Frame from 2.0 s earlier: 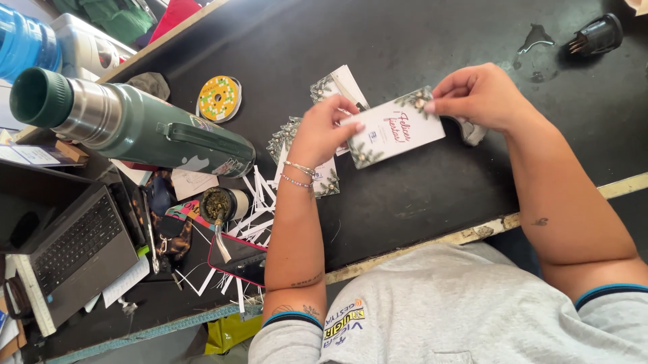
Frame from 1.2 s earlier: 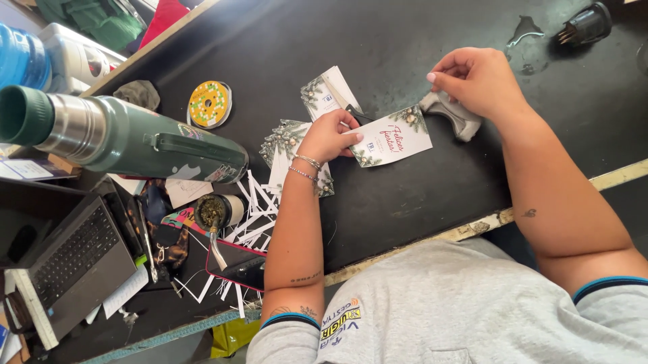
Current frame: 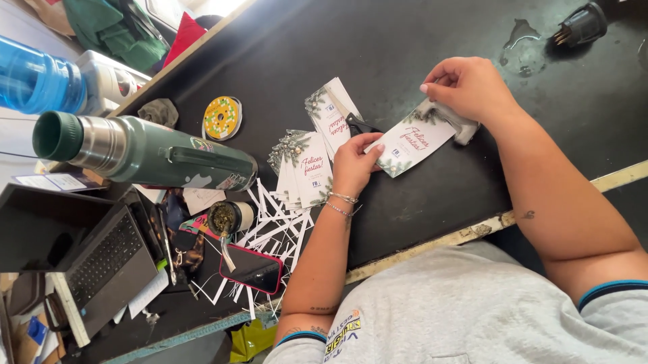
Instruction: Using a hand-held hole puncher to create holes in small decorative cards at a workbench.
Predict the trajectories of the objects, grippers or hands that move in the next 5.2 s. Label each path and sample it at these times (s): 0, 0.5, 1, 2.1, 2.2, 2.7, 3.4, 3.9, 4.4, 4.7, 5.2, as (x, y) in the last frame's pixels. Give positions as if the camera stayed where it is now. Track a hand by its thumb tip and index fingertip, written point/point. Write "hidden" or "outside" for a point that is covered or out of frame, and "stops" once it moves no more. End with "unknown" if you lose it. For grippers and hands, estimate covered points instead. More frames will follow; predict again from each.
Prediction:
white Felices fiestas card: (412, 140) (411, 140) (413, 137) (410, 137) (411, 138) (383, 128) (388, 131) (396, 130) stops
gray hole puncher: (457, 119) (454, 119) (443, 117) (453, 120) (453, 119) (454, 96) (454, 95) (449, 94) (445, 97) (443, 97) (440, 101)
left hand: (381, 146)/(382, 137) (383, 147)/(383, 137) (383, 146)/(386, 135) (382, 143)/(386, 133) (382, 143)/(386, 133) (357, 140)/(359, 129) (352, 138)/(356, 130) (360, 144)/(365, 132) stops
right hand: (426, 88)/(427, 92) (426, 90)/(427, 91) (406, 53)/(403, 38) (425, 93)/(418, 94) (427, 87)/(429, 88) (466, 46)/(467, 67) (481, 48)/(476, 53) (474, 55)/(473, 57) (472, 57)/(473, 59) (470, 56)/(471, 60) (465, 59)/(466, 61)

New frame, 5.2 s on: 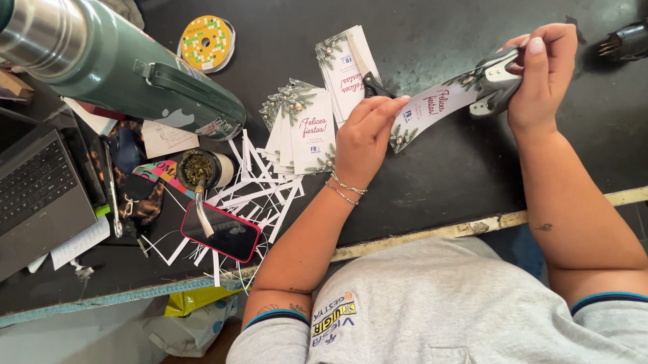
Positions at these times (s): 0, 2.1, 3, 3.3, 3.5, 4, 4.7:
white Felices fiestas card: (435, 107) (427, 120) (399, 107) (413, 105) (417, 115) (393, 158) (314, 135)
gray hole puncher: (496, 82) (479, 112) stops
left hand: (392, 112)/(405, 99) (397, 113)/(402, 103) (363, 104)/(373, 96) (372, 103)/(376, 93) (389, 123)/(389, 114) (365, 167)/(367, 169) (303, 155)/(285, 152)
right hand: (538, 40)/(533, 44) (475, 49)/outside (520, 33)/(503, 25) (448, 86)/(454, 77) (443, 90)/(449, 88) (426, 132)/(421, 109) (418, 113)/(421, 105)

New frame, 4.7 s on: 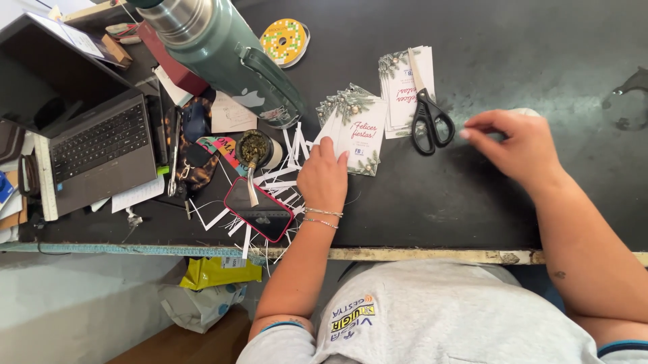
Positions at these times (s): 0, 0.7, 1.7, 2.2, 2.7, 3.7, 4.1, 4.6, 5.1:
white Felices fiestas card: (404, 89) (404, 89) (408, 86) (389, 67) (400, 76) (449, 126) (460, 131) (482, 131) (483, 132)
gray hole puncher: (522, 114) (522, 114) (522, 114) (522, 114) (522, 114) (538, 127) (543, 131) (549, 133) (544, 135)
black-handled scissors: (425, 103) (432, 87) (445, 82) (425, 99) (413, 102) (416, 93) stops
left hand: (346, 154)/(331, 148) (410, 124)/(407, 100) (399, 121)/(397, 115) (388, 105)/(383, 103) (393, 105)/(387, 98) (423, 129)/(411, 113) (430, 140)/(421, 132) (452, 142)/(436, 123) (454, 143)/(443, 133)
right hand: (464, 133)/(469, 127) (443, 135)/(445, 128) (454, 126)/(462, 119) (428, 140)/(432, 134) (419, 146)/(415, 134) (474, 131)/(483, 117) (522, 93)/(525, 86) (514, 99)/(512, 100) (514, 98)/(512, 103)

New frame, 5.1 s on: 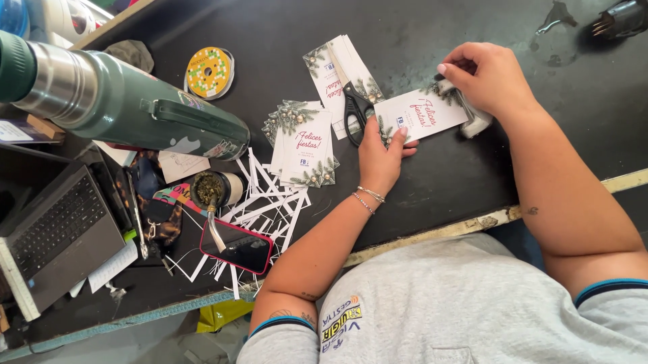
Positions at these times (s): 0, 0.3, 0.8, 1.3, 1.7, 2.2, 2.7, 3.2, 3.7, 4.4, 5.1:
white Felices fiestas card: (420, 114) (414, 118) (400, 109) (395, 107) (396, 107) (397, 111) (400, 115) (405, 121) (407, 123) (408, 124) (392, 109)
gray hole puncher: (469, 109) (467, 108) (473, 94) (464, 88) (465, 93) (468, 95) (459, 105) (457, 112) (458, 112) (449, 121) (457, 128)
left hand: (402, 128)/(390, 120) (396, 132)/(383, 121) (384, 128)/(372, 125) (380, 126)/(368, 122) (380, 127)/(369, 122) (382, 128)/(373, 129) (388, 130)/(378, 133) (389, 134)/(380, 118) (393, 136)/(378, 117) (394, 135)/(385, 118) (372, 124)/(354, 109)
right hand: (445, 68)/(445, 72) (454, 59)/(481, 78) (493, 27)/(503, 43) (479, 32)/(477, 47) (481, 38)/(479, 49) (479, 47)/(477, 54) (464, 57)/(463, 65) (449, 64)/(451, 80) (446, 57)/(457, 69) (436, 63)/(424, 30) (434, 84)/(436, 72)

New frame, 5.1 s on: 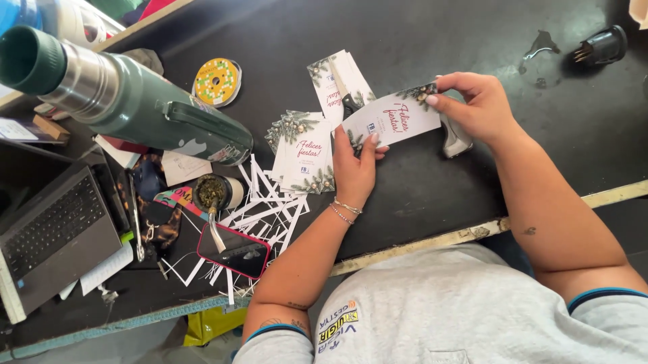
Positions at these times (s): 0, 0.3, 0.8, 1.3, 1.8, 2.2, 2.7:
white Felices fiestas card: (393, 119) (394, 128) (315, 155) stops
white Felices fiestas card: (330, 88) (330, 88) (330, 88) (330, 88) (338, 88) (338, 85) (292, 55)
left hand: (373, 135)/(355, 120) (373, 135)/(358, 114) (317, 169)/(290, 144) (306, 156)/(314, 124) (336, 79)/(317, 57) (325, 62)/(314, 54) (256, 65)/(256, 66)
right hand: (431, 100)/(433, 88) (430, 97)/(438, 90) (433, 94)/(443, 94) (413, 112)/(423, 113) (372, 159)/(364, 139) (379, 145)/(375, 135) (382, 150)/(376, 140)

